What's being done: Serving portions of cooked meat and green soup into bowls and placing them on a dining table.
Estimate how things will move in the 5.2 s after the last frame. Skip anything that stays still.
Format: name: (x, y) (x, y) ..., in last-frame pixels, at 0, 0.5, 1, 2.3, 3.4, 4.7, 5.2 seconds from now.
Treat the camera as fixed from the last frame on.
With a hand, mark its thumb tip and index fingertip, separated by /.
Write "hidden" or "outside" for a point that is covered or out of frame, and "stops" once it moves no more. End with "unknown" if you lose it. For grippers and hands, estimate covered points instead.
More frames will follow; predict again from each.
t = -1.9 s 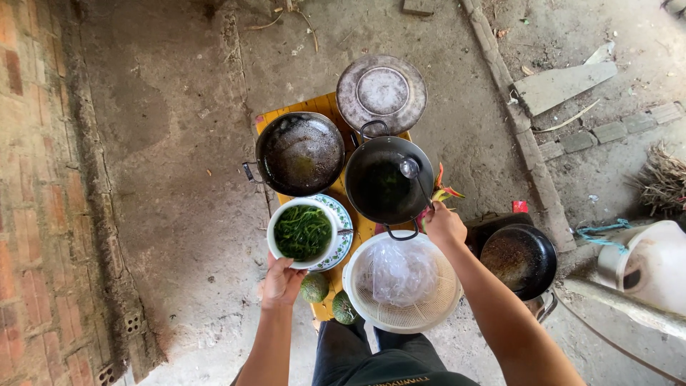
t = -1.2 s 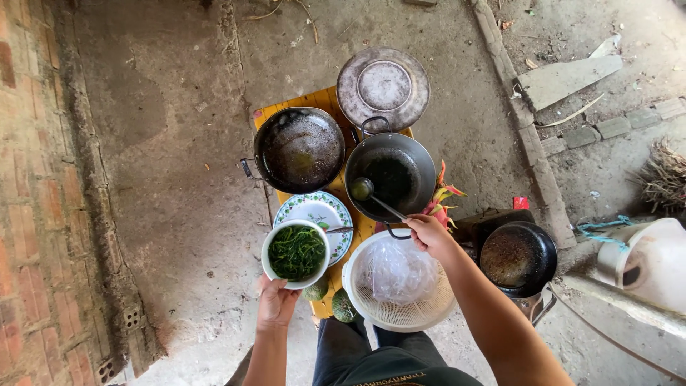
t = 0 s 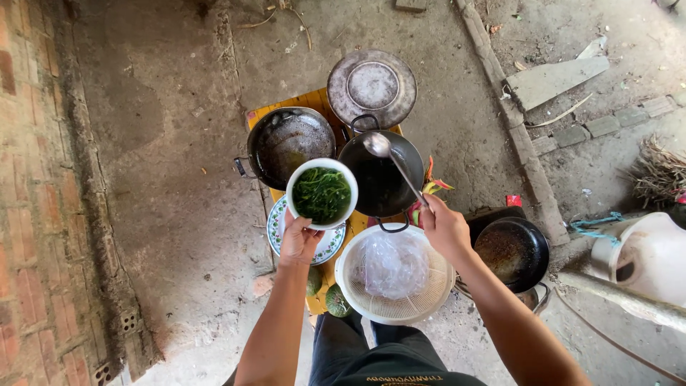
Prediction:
white bowl of green soup: (322, 194) (279, 257) (289, 260) (320, 207) (287, 254) (312, 227) (292, 260)
metal ladle: (397, 165) (392, 196) (375, 203) (393, 167) (373, 203) (406, 179) (377, 211)
left hand: (309, 221)/(299, 195) (271, 286)/(260, 258) (279, 288)/(271, 265) (307, 236)/(298, 207) (277, 282)/(271, 256) (298, 257)/(289, 228) (281, 289)/(276, 262)
right hand: (423, 210)/(424, 194) (415, 219)/(415, 210) (406, 220)/(402, 220) (420, 219)/(419, 199) (403, 220)/(398, 215) (427, 210)/(427, 197) (403, 225)/(400, 221)

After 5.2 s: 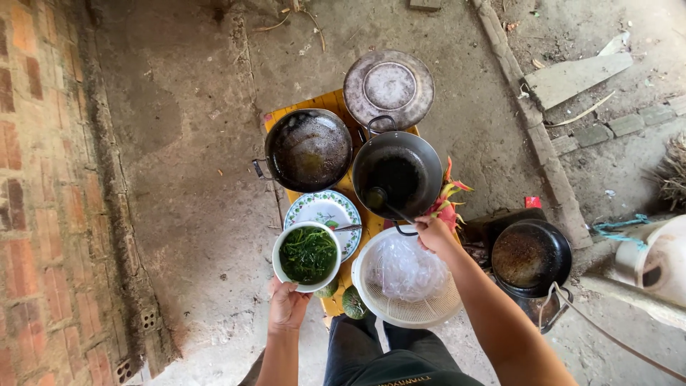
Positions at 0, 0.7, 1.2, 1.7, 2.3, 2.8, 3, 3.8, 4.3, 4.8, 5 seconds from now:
white bowl of green soup: (307, 256) (326, 211) (343, 198) (343, 200) (300, 234) (301, 243) (307, 240) (338, 219) (338, 222) (320, 240) (317, 244)
metal ladle: (391, 208) (390, 187) (370, 200) (364, 202) (421, 177) (382, 197) (384, 202) (388, 208) (372, 221) (429, 183) (419, 191)
left hand: (296, 285)/(290, 258) (313, 238)/(301, 215) (328, 228)/(321, 204) (325, 232)/(316, 200) (291, 265)/(280, 237) (292, 275)/(284, 247) (295, 270)/(285, 244) (324, 247)/(314, 222) (326, 253)/(316, 225) (309, 271)/(299, 244) (305, 275)/(294, 249)
right hand: (418, 222)/(415, 218) (440, 212)/(429, 207) (422, 242)/(413, 219) (422, 248)/(411, 222) (433, 205)/(435, 194) (402, 215)/(402, 208) (407, 220)/(403, 218) (439, 242)/(429, 231) (430, 258)/(421, 239) (446, 208)/(444, 196) (440, 212)/(439, 201)

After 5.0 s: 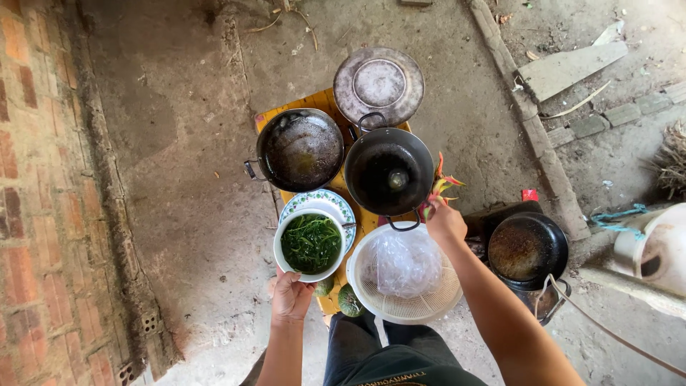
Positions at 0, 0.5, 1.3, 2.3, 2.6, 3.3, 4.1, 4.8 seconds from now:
white bowl of green soup: (310, 244) (311, 240) (332, 208) (301, 257) (309, 248) (341, 210) (316, 229) (303, 243)
metal ladle: (412, 189) (383, 198) (368, 203) (375, 195) (383, 194) (378, 211) (422, 180) (393, 200)
left hand: (299, 275)/(288, 250) (300, 269)/(291, 242) (320, 238)/(309, 213) (292, 287)/(283, 263) (299, 275)/(290, 249) (327, 241)/(318, 216) (304, 260)/(293, 233) (293, 274)/(283, 249)
right hand: (433, 209)/(431, 198) (417, 212)/(412, 211) (423, 239)/(414, 221) (398, 207)/(396, 205) (416, 208)/(411, 208) (435, 249)/(428, 226) (448, 200)/(446, 189) (419, 209)/(417, 208)

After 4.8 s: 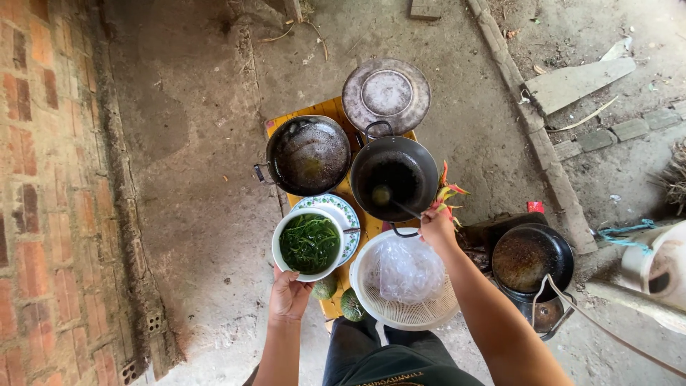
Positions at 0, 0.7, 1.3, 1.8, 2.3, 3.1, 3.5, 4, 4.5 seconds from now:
white bowl of green soup: (308, 244) (321, 230) (343, 218) (339, 233) (307, 263) (312, 266) (329, 243) (337, 239) (331, 251)
metal ladle: (398, 205) (388, 196) (380, 223) (382, 231) (423, 181) (389, 204) (398, 195) (374, 235) (353, 253)
left hand: (297, 274)/(287, 249) (309, 259)/(296, 235) (328, 251)/(318, 226) (324, 269)/(313, 238) (297, 298)/(287, 267) (300, 298)/(289, 271) (316, 274)/(304, 248) (326, 273)/(312, 246) (320, 288)/(305, 256)
right hand: (423, 215)/(421, 214) (440, 212)/(430, 210) (443, 267)/(435, 244) (447, 269)/(439, 250) (442, 200)/(442, 194) (421, 211)/(417, 213) (451, 211)/(441, 209) (434, 262)/(423, 248) (420, 282)/(407, 267)

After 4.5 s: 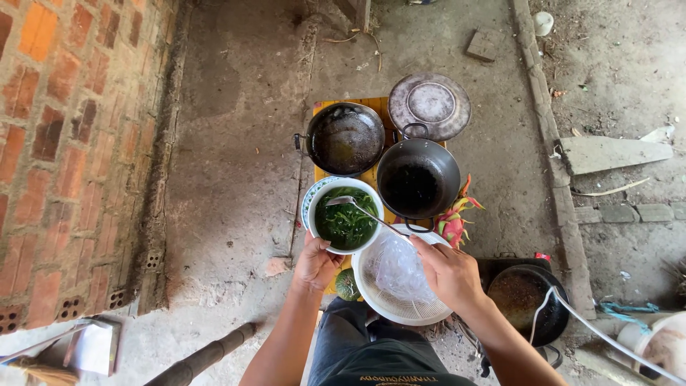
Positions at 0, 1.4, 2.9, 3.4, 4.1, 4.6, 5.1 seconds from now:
white bowl of green soup: (346, 216) (321, 238) (314, 235) (305, 240) (348, 213) (353, 203) (317, 232)
metal ladle: (369, 214) (406, 207) (437, 192) (410, 205) (397, 205) (421, 176) (435, 200)
left hand: (328, 243)/(321, 215) (305, 263)/(301, 241) (299, 261)/(291, 236) (292, 266)/(283, 241) (332, 234)/(325, 211) (335, 226)/(330, 203) (302, 257)/(297, 230)
right hand: (422, 256)/(414, 238) (433, 219)/(430, 220) (453, 208)/(456, 203) (441, 216)/(436, 219) (451, 227)/(441, 224) (456, 228)/(453, 210) (452, 219)/(452, 210)

